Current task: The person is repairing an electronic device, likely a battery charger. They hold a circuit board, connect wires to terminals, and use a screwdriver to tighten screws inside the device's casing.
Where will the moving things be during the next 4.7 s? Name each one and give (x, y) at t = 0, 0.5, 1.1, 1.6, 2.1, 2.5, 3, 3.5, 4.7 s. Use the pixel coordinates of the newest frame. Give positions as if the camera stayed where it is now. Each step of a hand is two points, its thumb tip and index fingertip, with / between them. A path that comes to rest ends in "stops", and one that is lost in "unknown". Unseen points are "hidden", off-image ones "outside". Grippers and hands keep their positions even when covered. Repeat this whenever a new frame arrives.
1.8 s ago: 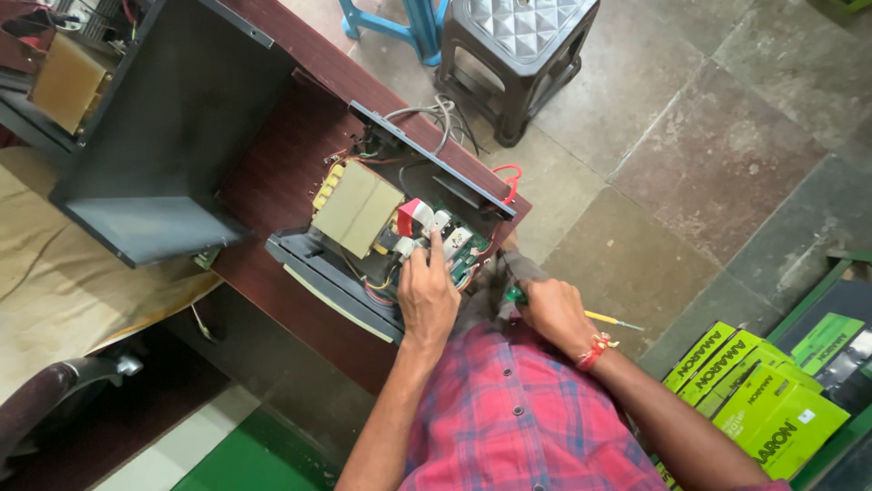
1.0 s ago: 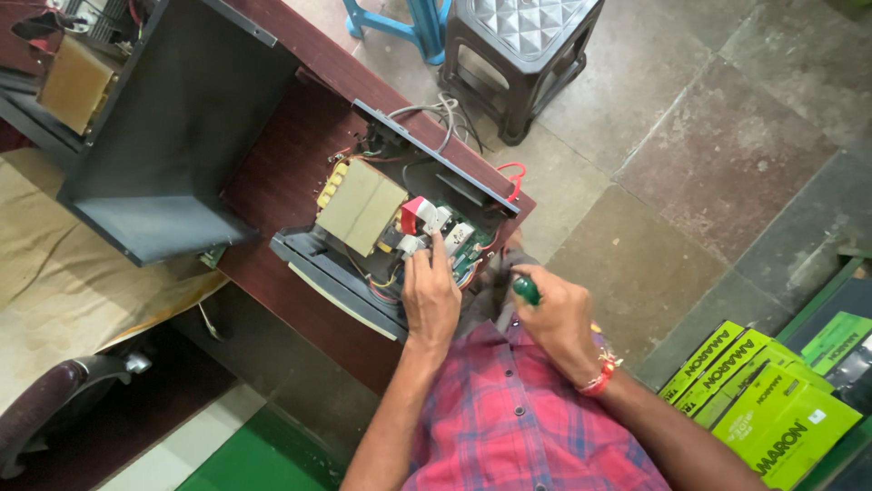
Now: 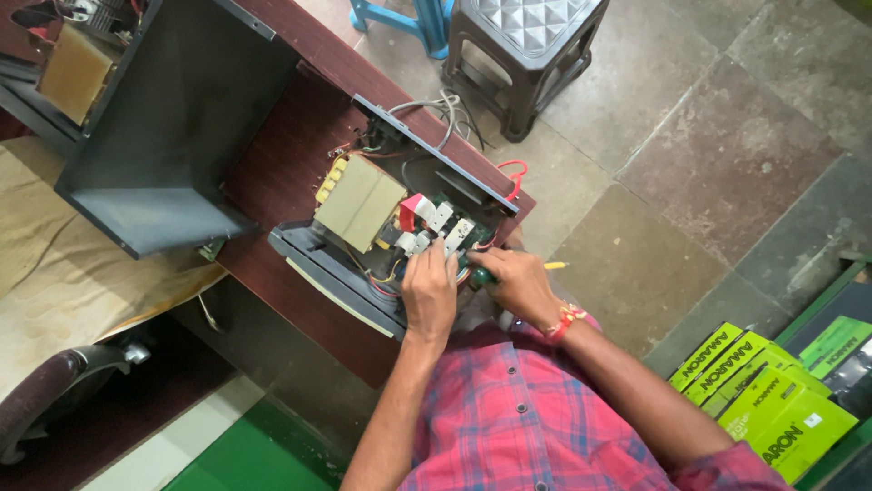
green-handled screwdriver with yellow shaft: (520, 271) (555, 289) (496, 308) (505, 308) (523, 299) (566, 282) (567, 284) (556, 283) (551, 289)
green circuit board with heat sinks: (440, 239) (440, 235) (445, 236) (449, 237) (447, 235) (446, 236) (444, 239) (439, 242) (426, 254)
left hand: (454, 255)/(441, 238) (451, 251)/(438, 235) (459, 251)/(448, 234) (465, 255)/(457, 239) (462, 256)/(458, 233) (461, 262)/(454, 237) (460, 263)/(452, 238) (462, 267)/(443, 238) (455, 271)/(438, 246)
right hand: (484, 276)/(469, 257) (520, 297)/(511, 280) (468, 328)/(463, 312) (476, 328)/(473, 315) (512, 340)/(499, 305) (544, 324)/(539, 288) (549, 323)/(548, 296) (550, 307)/(544, 290) (556, 312)/(543, 299)

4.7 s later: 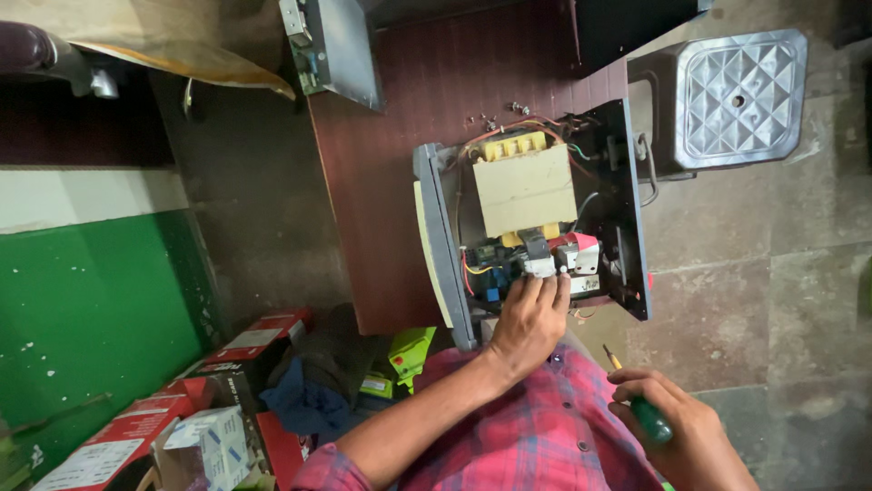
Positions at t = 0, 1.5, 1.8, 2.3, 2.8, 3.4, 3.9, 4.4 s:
green-handled screwdriver with yellow shaft: (635, 394) (612, 326) (629, 325) (628, 329) (630, 330) (637, 332) (642, 344) (670, 355)
left hand: (557, 307)/(561, 275) (533, 306)/(532, 286) (535, 311)/(537, 281) (537, 304)/(543, 284) (541, 305)/(548, 284) (546, 308)/(553, 286) (551, 307)/(560, 288) (568, 305)/(567, 288)
right hand: (621, 413)/(622, 397) (586, 311)/(564, 269) (596, 311)/(584, 273) (589, 312)/(584, 276) (590, 310)/(587, 275) (595, 311)/(596, 277) (608, 326)/(611, 283) (668, 378)/(672, 325)

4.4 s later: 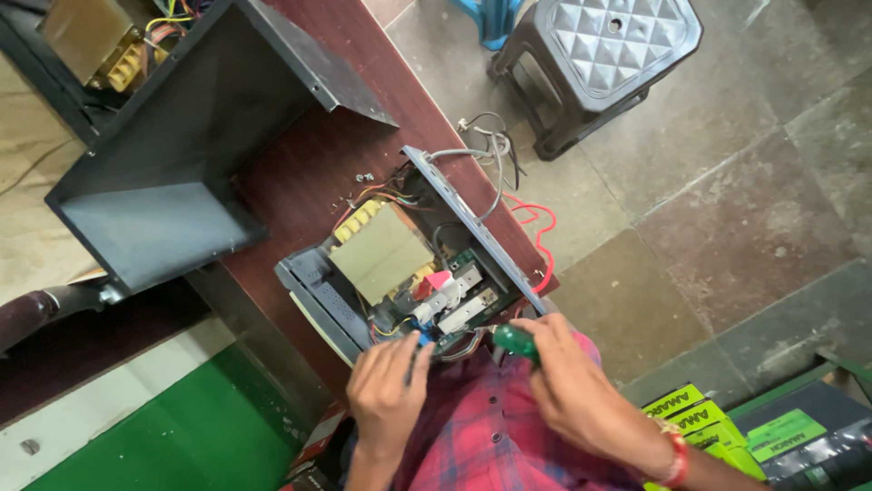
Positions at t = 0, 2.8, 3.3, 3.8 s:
green-handled screwdriver with yellow shaft: (529, 348) (463, 304) (455, 301) (455, 298)
right hand: (540, 368)/(516, 321) (472, 291)/(489, 313) (463, 290)/(475, 305) (461, 289)/(480, 303)

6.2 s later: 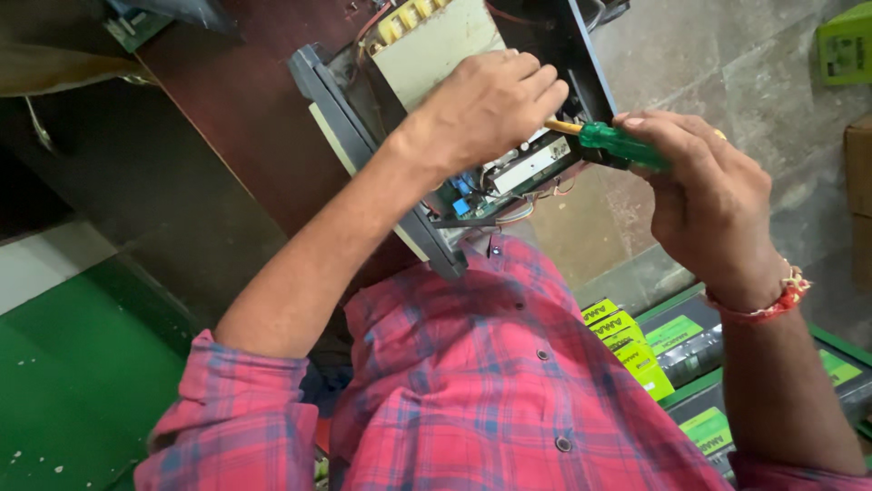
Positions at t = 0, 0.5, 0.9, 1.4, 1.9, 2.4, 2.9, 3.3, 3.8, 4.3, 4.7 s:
green-handled screwdriver with yellow shaft: (602, 138) (589, 141) (582, 134) (584, 123) (578, 120) (582, 119) (588, 118) (578, 115) (583, 99) (585, 111) (563, 111)
left hand: (541, 108)/(542, 99) (536, 103)/(559, 63) (549, 130)/(555, 112) (561, 120)/(573, 109) (550, 116)/(581, 102) (548, 122)/(577, 103) (542, 122)/(571, 100) (537, 114)/(577, 96) (567, 114)/(579, 79) (550, 109)/(578, 88) (543, 121)/(577, 79)
right hand: (645, 149)/(635, 121) (590, 160)/(635, 137) (578, 139)/(658, 158) (624, 143)/(635, 111) (598, 147)/(637, 121) (577, 162)/(645, 145) (589, 147)/(649, 116) (602, 136)/(620, 111) (579, 140)/(634, 110) (604, 139)/(624, 90) (578, 144)/(581, 99)

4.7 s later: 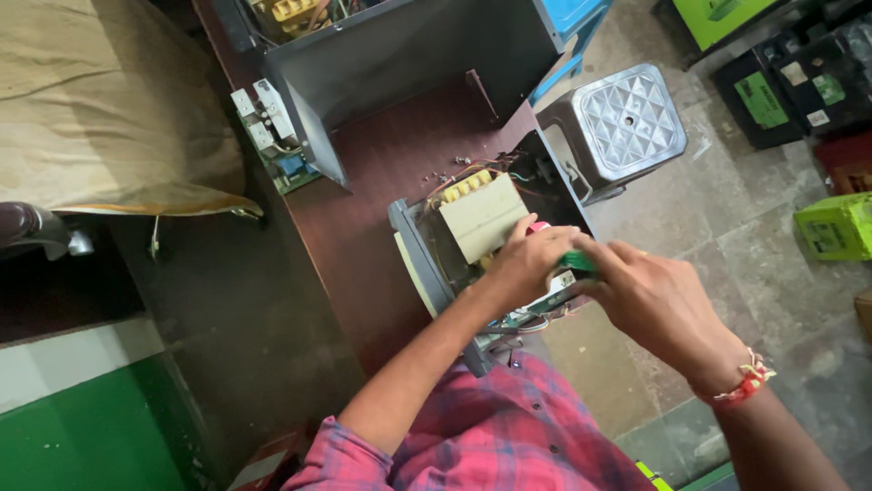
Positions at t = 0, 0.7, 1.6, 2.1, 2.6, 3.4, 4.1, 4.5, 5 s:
green-handled screwdriver with yellow shaft: (574, 261) (573, 259) (643, 292) (665, 330) (684, 288) (625, 321) (610, 310) (712, 293) (786, 375)
open charger chassis with transformer: (496, 245) (496, 245) (496, 245) (496, 245) (483, 245) (495, 269) (492, 275) (493, 256) (493, 256)
left hand: (560, 265)/(582, 239) (422, 170)/(424, 159) (426, 167)/(423, 160) (423, 172)/(423, 166) (377, 189)/(387, 196) (373, 208)/(385, 215) (356, 218)/(359, 219) (388, 272)/(390, 264) (555, 349)/(557, 341)
right hand: (585, 282)/(585, 254) (556, 261)/(573, 246) (638, 289)/(660, 284) (677, 336)/(694, 332) (619, 309)/(635, 293) (619, 320)/(614, 299) (609, 313)/(607, 291) (705, 303)/(705, 276) (821, 387)/(853, 362)

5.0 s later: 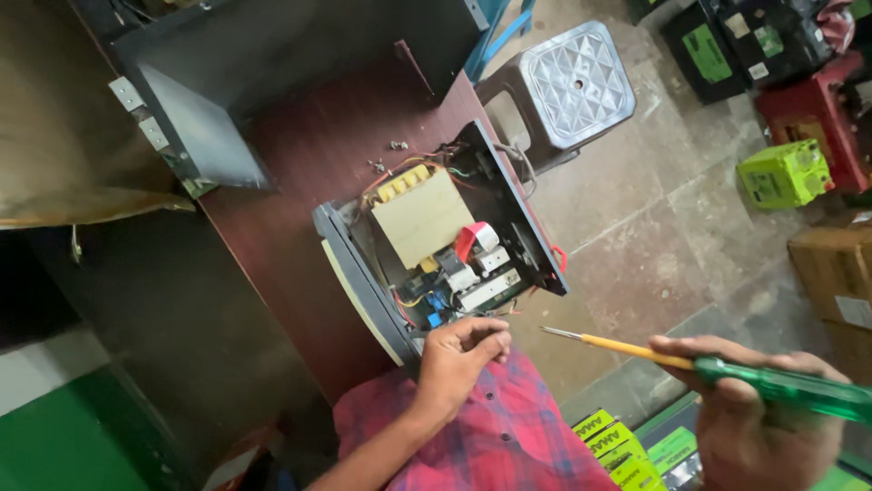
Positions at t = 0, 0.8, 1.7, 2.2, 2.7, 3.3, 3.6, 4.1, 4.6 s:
green-handled screwdriver with yellow shaft: (708, 368) (662, 390) (660, 396) (659, 384) (662, 384) (663, 379) (668, 384) (684, 380) (677, 372)
small metal screw: (507, 327) (504, 343) (511, 348) (510, 337) (508, 334) (510, 340) (508, 335) (513, 339) (515, 330)
left hand: (501, 339)/(504, 329) (496, 346)/(491, 321) (505, 347)/(505, 326) (512, 345)/(503, 311) (504, 338)/(497, 314) (503, 341)/(493, 321) (497, 333)/(494, 318) (504, 338)/(496, 330) (509, 333)/(507, 321)
right hand: (738, 381)/(768, 354) (681, 403)/(720, 380) (651, 406)/(695, 380) (653, 388)/(698, 369) (657, 387)/(700, 369) (631, 386)/(676, 365) (599, 371)/(621, 356) (584, 364)/(590, 354) (580, 353)/(594, 345)

